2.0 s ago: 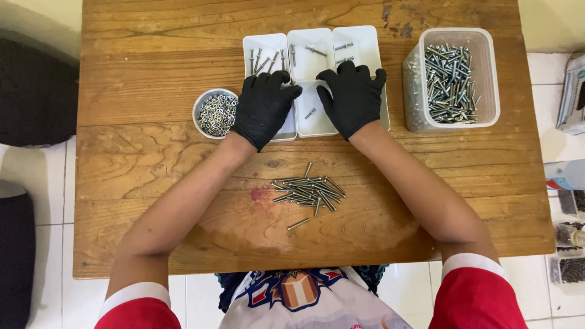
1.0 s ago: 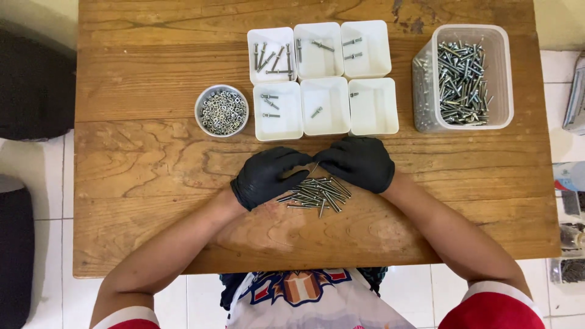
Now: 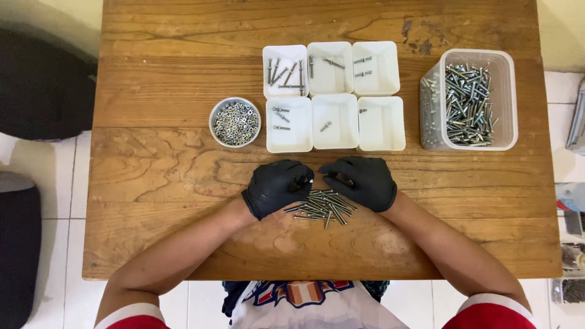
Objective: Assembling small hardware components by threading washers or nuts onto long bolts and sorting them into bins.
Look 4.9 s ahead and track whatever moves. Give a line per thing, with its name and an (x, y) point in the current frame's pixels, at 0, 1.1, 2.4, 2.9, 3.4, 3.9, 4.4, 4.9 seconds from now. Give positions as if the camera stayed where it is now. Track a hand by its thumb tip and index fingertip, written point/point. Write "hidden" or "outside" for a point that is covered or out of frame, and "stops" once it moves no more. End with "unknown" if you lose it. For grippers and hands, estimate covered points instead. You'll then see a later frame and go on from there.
right hand: (326, 178)/(324, 169) (331, 177)/(332, 173) (332, 175)/(331, 173) (330, 173)/(331, 171) (330, 172)/(330, 169) (329, 186)/(328, 181) (336, 180)/(336, 180) (333, 178)/(333, 175)

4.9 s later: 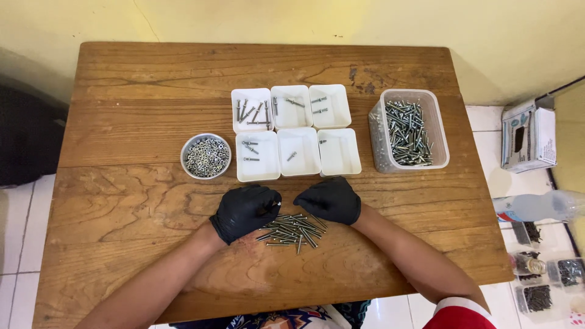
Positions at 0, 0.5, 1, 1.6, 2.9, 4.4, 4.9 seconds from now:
short silver bolt with nut: (251, 149) (251, 149) (251, 151) (250, 154) (282, 202) hidden hidden
right hand: (299, 201)/(298, 199) (316, 142)/(315, 139) (251, 156)/(251, 153) (254, 160)/(257, 155) (288, 209)/(287, 192) (225, 147)/(233, 148) (213, 152)/(217, 152)

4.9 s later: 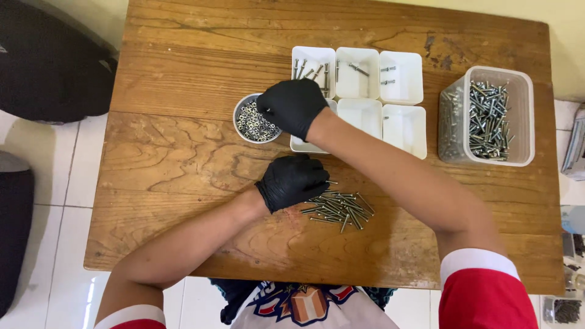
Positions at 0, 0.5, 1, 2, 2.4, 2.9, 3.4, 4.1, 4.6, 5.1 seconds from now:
medium silver bolt: (330, 182) (330, 181) (334, 169) (338, 178) (340, 183) (338, 181) (339, 182) (334, 173) stops
small silver nut: hidden hidden hidden (347, 178) (349, 181) (345, 181) (349, 182) (340, 172) stops
left hand: (327, 187)/(329, 172) (328, 186)/(326, 177) (324, 174)/(328, 166) (329, 177)/(333, 173) (334, 188)/(338, 181) (331, 182)/(333, 179) (332, 183)/(334, 179) (330, 174)/(331, 170) stops
right hand: (267, 114)/(270, 113) (271, 108)/(267, 103) (351, 150)/(349, 143) (343, 181)/(345, 175) (344, 182)/(346, 176) (343, 184)/(344, 177) (342, 187)/(343, 175) (355, 176)/(351, 183) (359, 172)/(354, 189) (368, 167)/(354, 160)

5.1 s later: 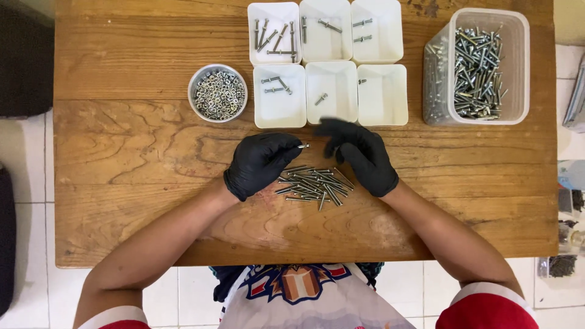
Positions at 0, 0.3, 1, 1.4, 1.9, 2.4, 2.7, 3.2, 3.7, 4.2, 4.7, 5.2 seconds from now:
medium silver bolt: (302, 146) (299, 145) (303, 148) (306, 152) (309, 151) (287, 95) stops
long silver bolt with nut: (329, 26) (329, 26) (329, 26) (329, 26) (329, 26) (329, 26) (329, 26) (329, 26) (329, 26) (329, 26) (338, 18) (350, 9)
long silver bolt: (345, 176) (345, 176) (345, 176) (345, 176) (345, 176) (345, 176) (345, 176) (350, 162) (351, 162) (342, 160) (332, 159) (321, 157)
small silver nut: (305, 146) (301, 145) (302, 148) (304, 153) (305, 153) (284, 94) stops
left hand: (297, 147)/(299, 142) (296, 147)/(299, 143) (298, 149)/(300, 145) (300, 154)/(301, 151) (301, 156)/(300, 152) (282, 130)/(279, 109) (303, 161)/(300, 158) (304, 165)/(300, 162) (304, 164)/(298, 164) (304, 90)/(303, 84) (324, 15)/(334, 10) (339, 8)/outside
right hand: (340, 140)/(324, 133) (345, 136)/(327, 126) (342, 138)/(329, 112) (323, 157)/(324, 119) (321, 154)/(316, 140) (326, 150)/(319, 145) (335, 154)/(331, 147) (343, 182)/(335, 143) (351, 178)/(342, 139) (323, 163)/(311, 157) (326, 160)/(310, 154) (319, 160)/(317, 147)

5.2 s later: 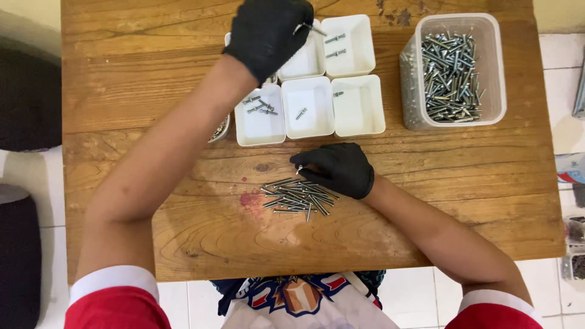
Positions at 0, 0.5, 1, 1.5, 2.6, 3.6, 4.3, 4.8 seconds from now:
long silver bolt with nut: (314, 28) (302, 100) (293, 161) hidden (313, 43) (325, 23) (299, 47) (299, 47)
long silver bolt: (299, 169) (296, 163) (300, 164) (293, 171) (283, 177) (294, 171) stops
left hand: (304, 28)/(309, 21) (284, 157)/(285, 152) (291, 161)/(294, 145) (288, 116)/(284, 108) (282, 175)/(284, 168) (284, 174)/(288, 169) (286, 168)/(297, 162) (294, 172)/(298, 159)
right hand: (300, 172)/(297, 160) (299, 161)/(301, 150) (305, 170)/(306, 152) (296, 168)/(298, 160) (300, 158)/(297, 148) (334, 17)/(329, 11) (204, 117)/(205, 122) (195, 120)/(202, 116)

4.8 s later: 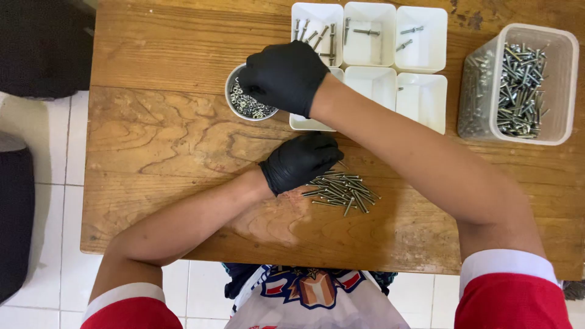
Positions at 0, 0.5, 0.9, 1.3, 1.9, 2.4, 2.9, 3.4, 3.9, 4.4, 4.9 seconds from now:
long silver bolt: (340, 163) (351, 166) (359, 162) (356, 166) (356, 188) (358, 189) (356, 190) (359, 175) (357, 177) (360, 180) (357, 174)
small silver nut: hidden hidden (369, 166) (362, 170) (361, 195) (365, 196) (365, 195) (367, 178) (365, 178) (369, 183) (369, 176)
left hand: (334, 163)/(341, 151) (344, 167)/(347, 158) (346, 163)/(351, 159) (345, 165)/(348, 161) (346, 182)/(352, 180) (349, 183)/(353, 180) (344, 182)/(352, 178) (348, 178)/(353, 173) (347, 177)/(351, 175) (348, 180)/(352, 177) (343, 176)/(350, 171)
right hand: (252, 93)/(259, 90) (363, 165)/(365, 158) (371, 167)/(374, 154) (363, 171)/(363, 164) (362, 197)/(361, 187) (368, 196)/(363, 186) (361, 203)/(360, 188) (371, 191)/(373, 176) (377, 183)/(369, 175) (375, 183)/(367, 171) (362, 179)/(367, 164)

